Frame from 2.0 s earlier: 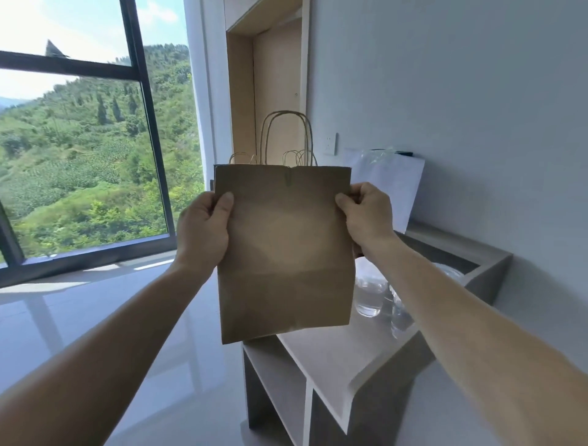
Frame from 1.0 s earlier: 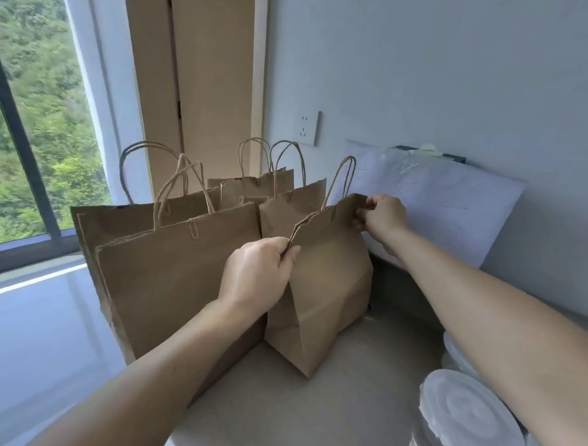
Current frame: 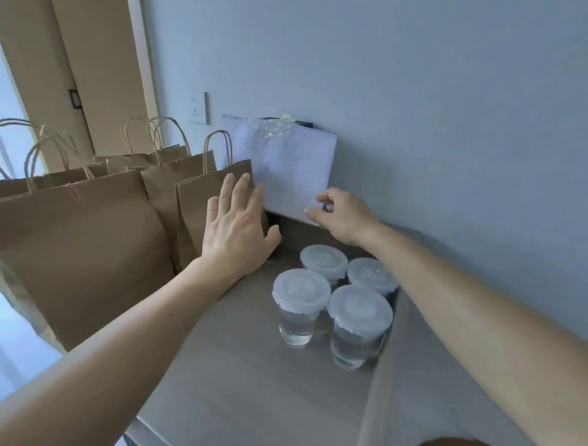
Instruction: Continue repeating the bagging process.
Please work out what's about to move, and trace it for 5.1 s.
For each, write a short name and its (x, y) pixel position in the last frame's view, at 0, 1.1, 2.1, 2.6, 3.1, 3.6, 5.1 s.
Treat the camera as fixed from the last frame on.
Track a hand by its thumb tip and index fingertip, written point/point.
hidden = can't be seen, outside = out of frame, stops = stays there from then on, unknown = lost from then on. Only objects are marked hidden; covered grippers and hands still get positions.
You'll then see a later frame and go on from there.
left hand: (275, 224)/(258, 180) outside outside outside outside outside outside
right hand: (305, 209)/(317, 197) outside outside outside outside outside outside

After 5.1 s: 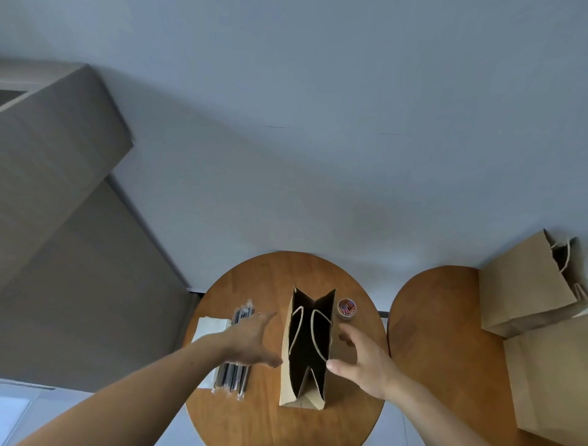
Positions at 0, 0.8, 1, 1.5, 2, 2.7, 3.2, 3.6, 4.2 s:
clear lidded plastic cup: hidden outside outside outside outside outside (229, 185) (311, 250) (312, 282)
left hand: (281, 362)/(277, 307) (152, 219)/(127, 175) (21, 173)/outside outside outside outside (193, 192)/(186, 149) (280, 261)/(276, 227) (306, 340)/(294, 343)
right hand: (325, 359)/(335, 321) (196, 220)/(202, 194) (93, 167)/(103, 136) outside outside outside (219, 193)/(235, 131) (300, 259)/(318, 214) (305, 307)/(312, 253)

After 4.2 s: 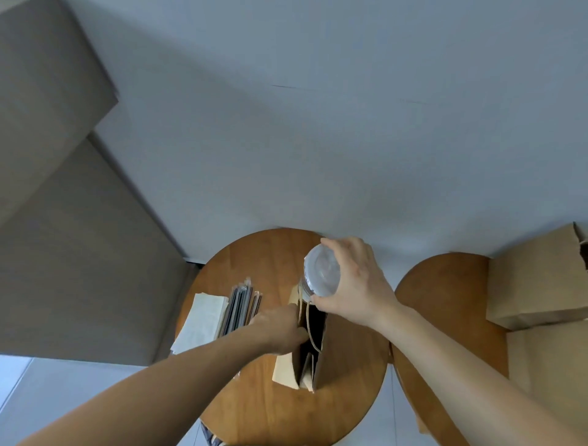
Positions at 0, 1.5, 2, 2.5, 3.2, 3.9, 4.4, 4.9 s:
brown paper bag with handles: (303, 349) (320, 336) (322, 336) (317, 337) (306, 334) stops
clear lidded plastic cup: (320, 274) (298, 339) (295, 335) (304, 336) stops
white paper napkin: (200, 324) (200, 324) (200, 324) (200, 324) (200, 324) (200, 324) (195, 325) (189, 316)
left hand: (307, 330)/(295, 332) (270, 334)/(274, 335) (270, 330)/(269, 332) (289, 332)/(282, 317) (215, 295)/(217, 274) (178, 310)/(178, 306) (175, 314)/(176, 301) (187, 307)/(183, 306)
right hand: (309, 300)/(321, 240) (291, 361)/(300, 312) (288, 359)/(298, 310) (301, 313)/(299, 308) (214, 270)/(219, 259) (210, 323)/(220, 329) (214, 322)/(219, 327) (210, 317)/(210, 312)

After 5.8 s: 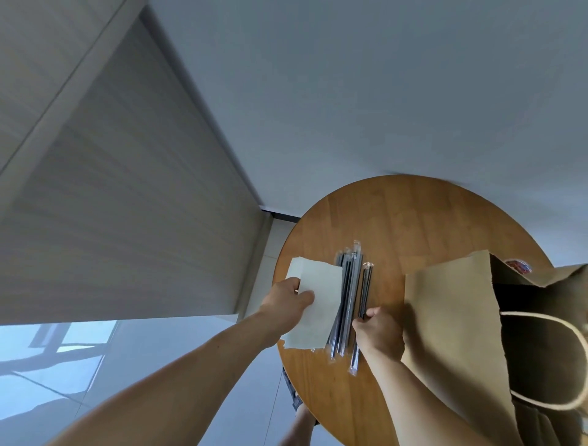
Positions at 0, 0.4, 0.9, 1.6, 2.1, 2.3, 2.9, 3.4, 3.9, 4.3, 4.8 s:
brown paper bag with handles: (487, 345) (487, 345) (487, 345) (487, 345) (476, 347) (490, 351) (489, 349) (510, 345) (494, 344) (491, 342) (493, 349)
white paper napkin: (315, 302) (319, 296) (344, 286) outside outside outside outside (499, 332) (492, 359) (469, 351) (515, 381)
wrapped black straw: (361, 317) (374, 314) (396, 415) hidden outside outside outside (523, 351) (518, 378) (485, 353) (515, 376)
left hand: (309, 289)/(308, 292) (313, 281)/(313, 285) (364, 270)/(357, 272) outside (558, 427)/(470, 317) (504, 356)/(468, 350) (446, 344)/(451, 356) (460, 350)/(461, 361) (450, 351)/(455, 355) (448, 349)/(450, 351) (478, 348)/(470, 340)
right hand: (357, 317)/(365, 312) (365, 301)/(367, 308) (350, 278)/(358, 285) outside outside (582, 257)/(587, 264) outside (487, 342)/(478, 333) (468, 330)/(452, 331) (474, 330)/(463, 325) (525, 293)/(525, 271)

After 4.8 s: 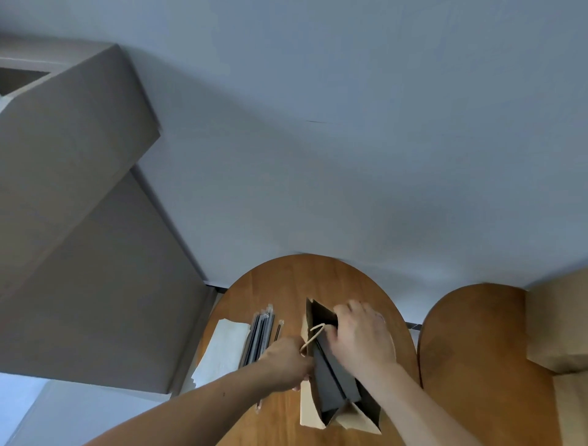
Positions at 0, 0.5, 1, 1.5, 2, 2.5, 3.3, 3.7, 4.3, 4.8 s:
brown paper bag with handles: (340, 370) (329, 371) (331, 374) (349, 387) (356, 382) (357, 369) (362, 369) (357, 376) (347, 382) (344, 384)
pink paper clip: hidden hidden hidden hidden hidden hidden hidden (391, 310) (369, 351) (350, 341)
left hand: (312, 359)/(311, 357) (344, 388)/(336, 360) (329, 370)/(326, 375) (338, 362)/(337, 361) (341, 354)/(337, 358) (340, 339)/(338, 346) (339, 345)/(336, 355) (342, 346)/(337, 354) (340, 345)/(332, 351) (343, 346)/(334, 360)
right hand: (327, 319)/(333, 309) (356, 331)/(348, 344) (354, 356)/(349, 341) (364, 367)/(367, 366) (368, 359)/(367, 366) (384, 321)/(384, 324) (375, 308)/(375, 309) (391, 309)/(391, 304) (373, 353)/(370, 348) (356, 342)/(351, 339)

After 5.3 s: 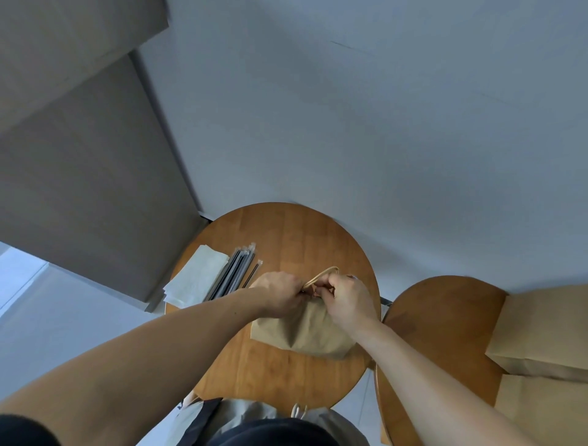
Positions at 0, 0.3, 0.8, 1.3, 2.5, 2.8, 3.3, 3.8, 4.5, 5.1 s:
brown paper bag with handles: (301, 326) (302, 326) (303, 328) (305, 325) (260, 290) (111, 263) hidden hidden outside outside
pink paper clip: (312, 291) (312, 290) (313, 301) (314, 306) (264, 245) (86, 170) hidden hidden outside outside
left hand: (309, 292)/(298, 297) (310, 292)/(298, 298) (306, 291)/(295, 299) (299, 302)/(301, 278) (211, 270)/(214, 266) outside/(8, 231) unknown
right hand: (319, 288)/(313, 285) (321, 291)/(317, 289) (316, 295)/(314, 289) (338, 293)/(342, 292) (322, 265)/(323, 268) (214, 197)/(218, 199) unknown

